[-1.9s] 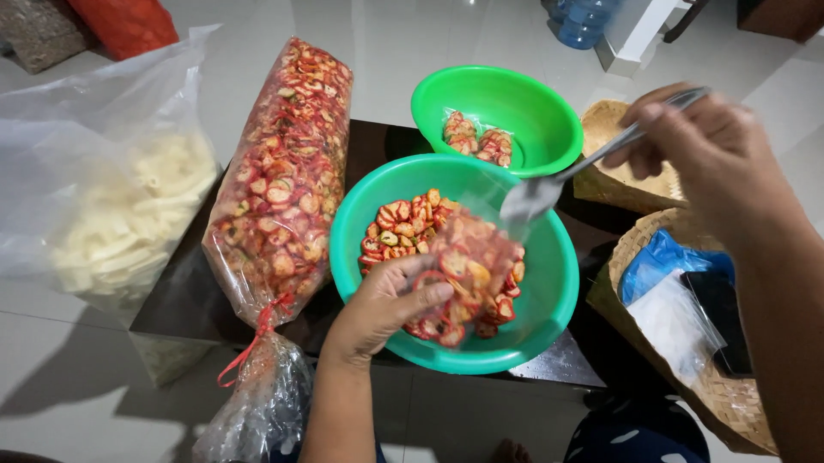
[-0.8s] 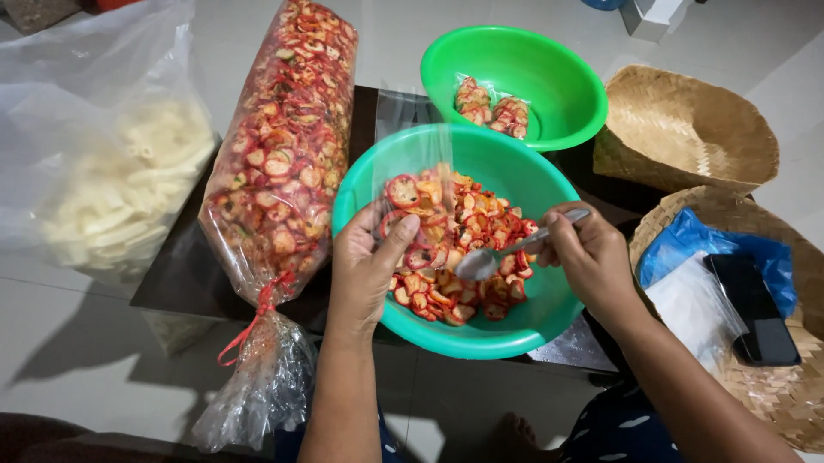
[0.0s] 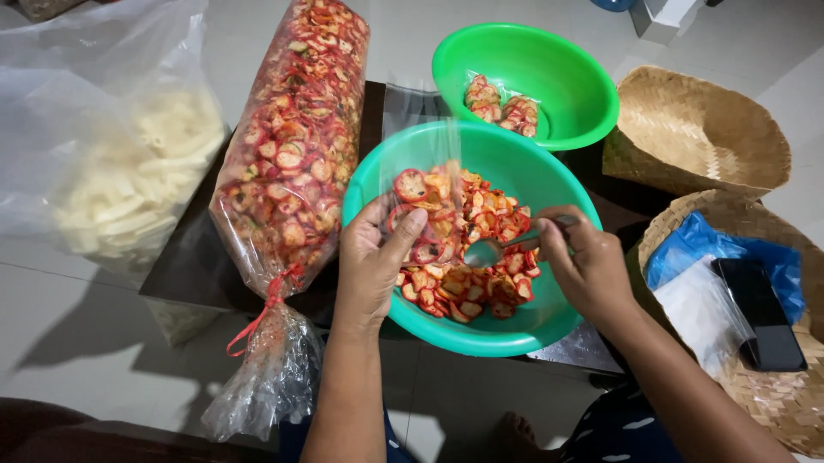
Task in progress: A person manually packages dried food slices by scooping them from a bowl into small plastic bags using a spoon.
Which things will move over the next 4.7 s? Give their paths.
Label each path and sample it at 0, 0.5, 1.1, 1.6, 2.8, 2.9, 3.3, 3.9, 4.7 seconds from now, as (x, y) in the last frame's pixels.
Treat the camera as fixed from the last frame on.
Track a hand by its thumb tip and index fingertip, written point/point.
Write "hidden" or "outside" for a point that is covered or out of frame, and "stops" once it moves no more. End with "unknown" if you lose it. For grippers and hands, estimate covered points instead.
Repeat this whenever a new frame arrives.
metal spoon: (515, 243) (495, 255) (498, 249) (627, 184) (583, 173) (582, 168) (585, 159) (670, 95) (493, 229)
small clear plastic bag of slices: (426, 199) (426, 199) (422, 199) (452, 217) (517, 266) (512, 265) (510, 258) (442, 212) (405, 200)
left hand: (425, 211)/(417, 190) (428, 211)/(420, 186) (419, 212)/(414, 190) (448, 238)/(440, 212) (491, 289)/(503, 266) (490, 286)/(507, 246) (488, 286)/(493, 234) (444, 241)/(431, 198) (414, 211)/(398, 184)
right hand: (544, 225)/(532, 221) (516, 225)/(508, 238) (528, 211)/(519, 224) (691, 142)/(670, 158) (624, 109)/(604, 153) (619, 98)/(608, 157) (627, 85)/(614, 147) (748, 52)/(720, 73) (526, 197)/(514, 209)

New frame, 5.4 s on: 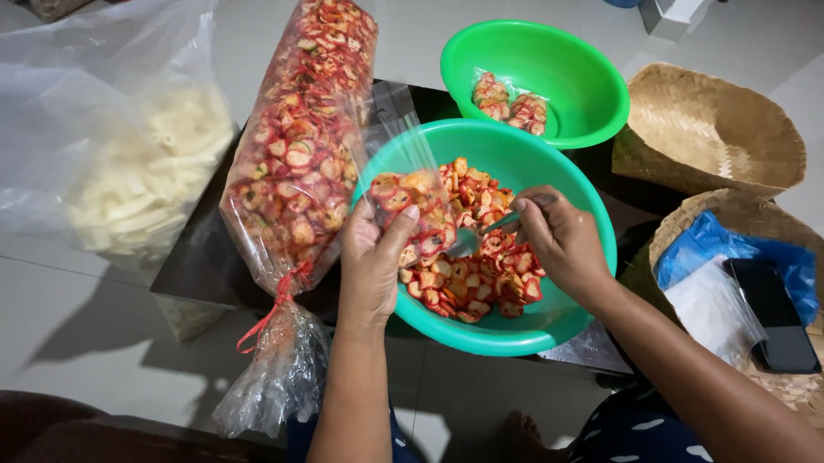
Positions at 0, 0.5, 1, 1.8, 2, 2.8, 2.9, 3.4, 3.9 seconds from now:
metal spoon: (496, 226) (480, 238) (475, 245) (462, 248) (458, 250) (469, 259) (470, 265) (586, 233) (679, 142)
small clear plastic bag of slices: (409, 199) (410, 201) (410, 200) (410, 201) (409, 201) (411, 200) (409, 199) (440, 215) (514, 261)
left hand: (415, 210)/(401, 185) (414, 212)/(400, 189) (419, 211)/(404, 185) (420, 212)/(405, 185) (419, 210)/(404, 186) (420, 210)/(404, 182) (417, 210)/(403, 183) (445, 231)/(443, 206) (488, 299)/(500, 272)
right hand: (523, 204)/(516, 213) (506, 214)/(495, 221) (500, 220)/(493, 243) (492, 219)/(485, 228) (490, 219)/(481, 234) (495, 224)/(486, 236) (498, 225)/(489, 244) (627, 182)/(611, 202) (752, 81)/(728, 108)

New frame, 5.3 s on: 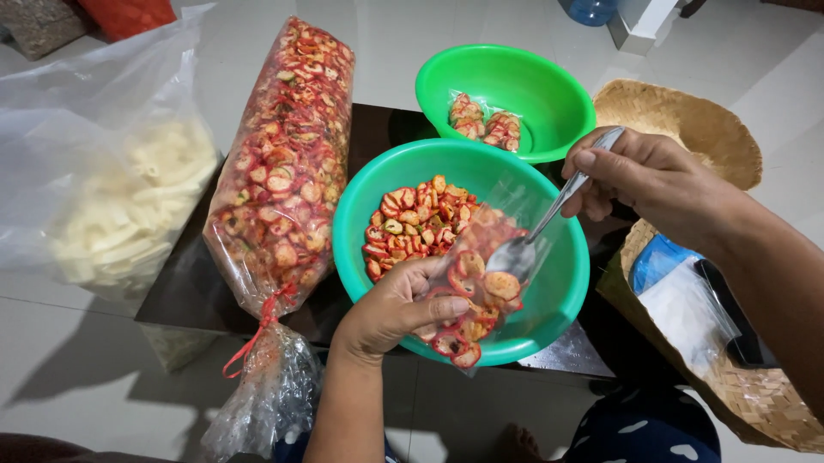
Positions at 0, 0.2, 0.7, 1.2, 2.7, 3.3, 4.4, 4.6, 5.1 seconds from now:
metal spoon: (551, 212) (557, 203) (611, 132) (531, 218) (512, 218) (482, 265) (508, 202) (508, 204) (496, 213)
small clear plastic bag of slices: (485, 273) (485, 273) (451, 243) (391, 214) stops
left hand: (466, 304)/(479, 278) (464, 303)/(480, 275) (444, 278)/(450, 243) (397, 224)/(382, 198) stops
right hand: (578, 155)/(561, 209) (590, 149)/(567, 192) (677, 86)/(658, 104) (560, 197)/(549, 197) (542, 190)/(532, 199) (506, 271)/(490, 267) (535, 179)/(526, 186) (532, 180)/(526, 188) (520, 183)/(513, 193)

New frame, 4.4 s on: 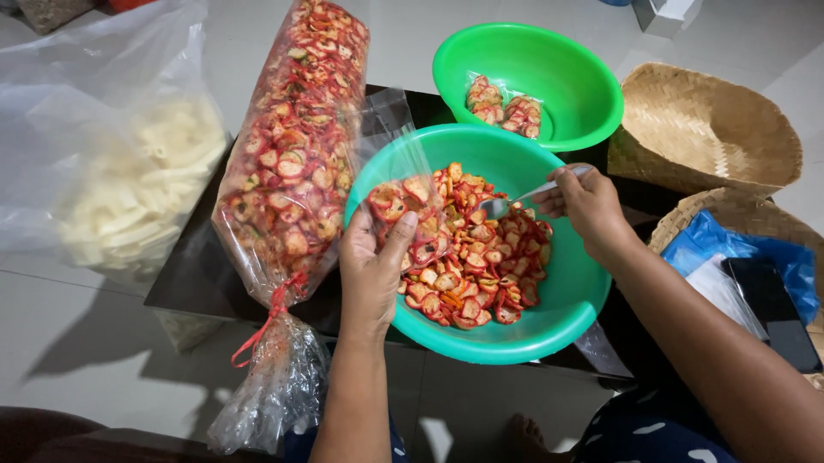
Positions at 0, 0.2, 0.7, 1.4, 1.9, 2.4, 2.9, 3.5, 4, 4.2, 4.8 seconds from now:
metal spoon: (528, 195) (527, 198) (515, 208) (511, 209) (504, 210) (503, 217) (502, 215) (495, 221) (517, 218) (554, 213) (656, 150)
small clear plastic bag of slices: (403, 206) (405, 206) (406, 206) (405, 207) (405, 206) (405, 208) (407, 208) (405, 206) (404, 207) (408, 210) (497, 253)
left hand: (416, 215)/(397, 186) (415, 214)/(398, 187) (415, 215)/(398, 187) (416, 215)/(398, 189) (416, 216)/(397, 187) (416, 216)/(399, 188) (418, 215)/(401, 190) (415, 216)/(398, 189) (415, 216)/(398, 189) (416, 219)/(405, 190) (492, 293)/(497, 250)
right hand: (557, 172)/(547, 179) (555, 174)/(547, 181) (542, 176)/(533, 187) (533, 177)/(529, 200) (524, 184)/(518, 191) (532, 186)/(521, 198) (530, 185)/(518, 198) (519, 193)/(508, 204) (551, 185)/(539, 196) (594, 178)/(581, 192) (728, 93)/(702, 118)

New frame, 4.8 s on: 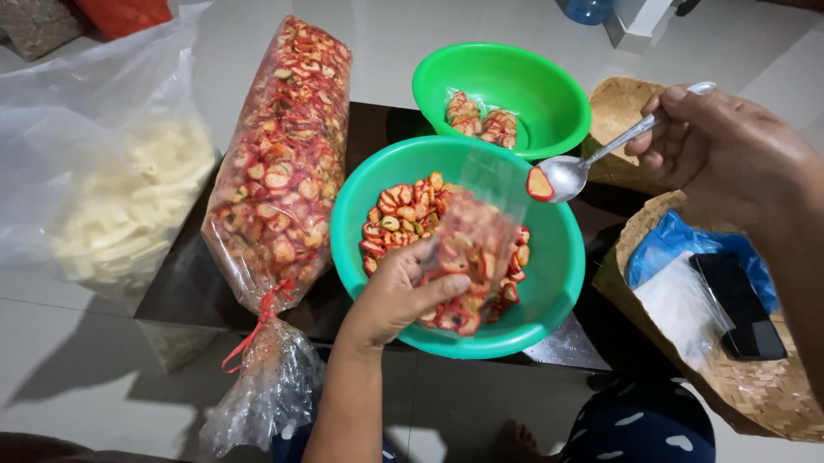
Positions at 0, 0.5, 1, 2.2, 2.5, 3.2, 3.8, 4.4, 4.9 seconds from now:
metal spoon: (610, 147) (597, 163) (562, 189) (562, 149) (612, 99) (574, 220) (558, 227) (554, 217) (557, 215)
small clear plastic bag of slices: (471, 244) (486, 270) (493, 277) (485, 274) (476, 261) (412, 212) stops
left hand: (467, 281)/(472, 243) (473, 306)/(486, 279) (476, 309)/(489, 279) (466, 309)/(482, 274) (459, 299)/(471, 259) (423, 233)/(400, 199) (425, 234)/(406, 203) stops
right hand: (667, 95)/(647, 117) (638, 108)/(621, 138) (592, 130)/(581, 176) (598, 77)/(576, 123) (678, 25)/(650, 57) (590, 214)/(591, 209) (585, 212)/(575, 216) (579, 203)/(572, 206) (587, 197)/(575, 201)

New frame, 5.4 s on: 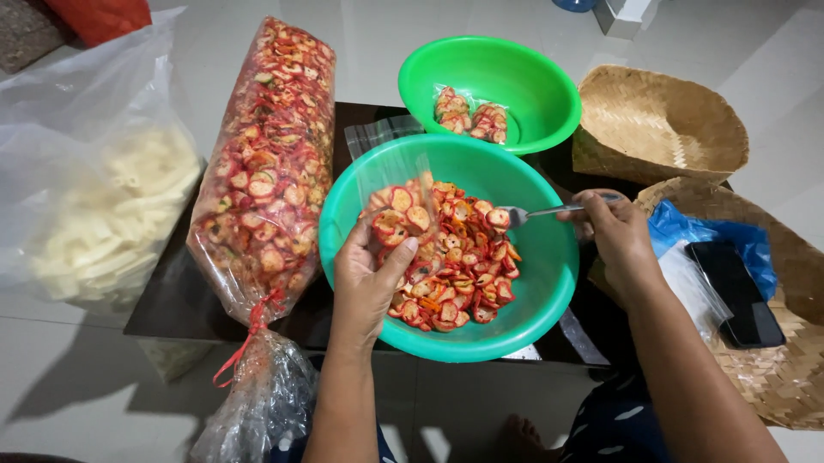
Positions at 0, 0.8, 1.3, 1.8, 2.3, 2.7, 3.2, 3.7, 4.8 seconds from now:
metal spoon: (548, 211) (626, 170) (614, 163) (566, 210) (560, 212) (566, 204) (567, 185) (611, 125) (424, 275)
small clear plastic bag of slices: (400, 219) (457, 253) (470, 297) (474, 313) (472, 309) (474, 307) (472, 300) (430, 233) (370, 154)
left hand: (419, 241)/(398, 206) (451, 290)/(455, 253) (454, 336)/(473, 298) (460, 348)/(479, 315) (456, 343)/(477, 308) (456, 345)/(476, 303) (452, 338)/(471, 277) (429, 274)/(412, 221) (398, 180)/(367, 152)
right hand: (586, 194)/(568, 197) (690, 123)/(668, 144) (665, 104)/(645, 147) (586, 148)/(604, 216) (578, 161)/(559, 217) (602, 157)/(578, 193) (596, 135)/(577, 177) (688, 87)/(663, 93) (441, 286)/(430, 274)

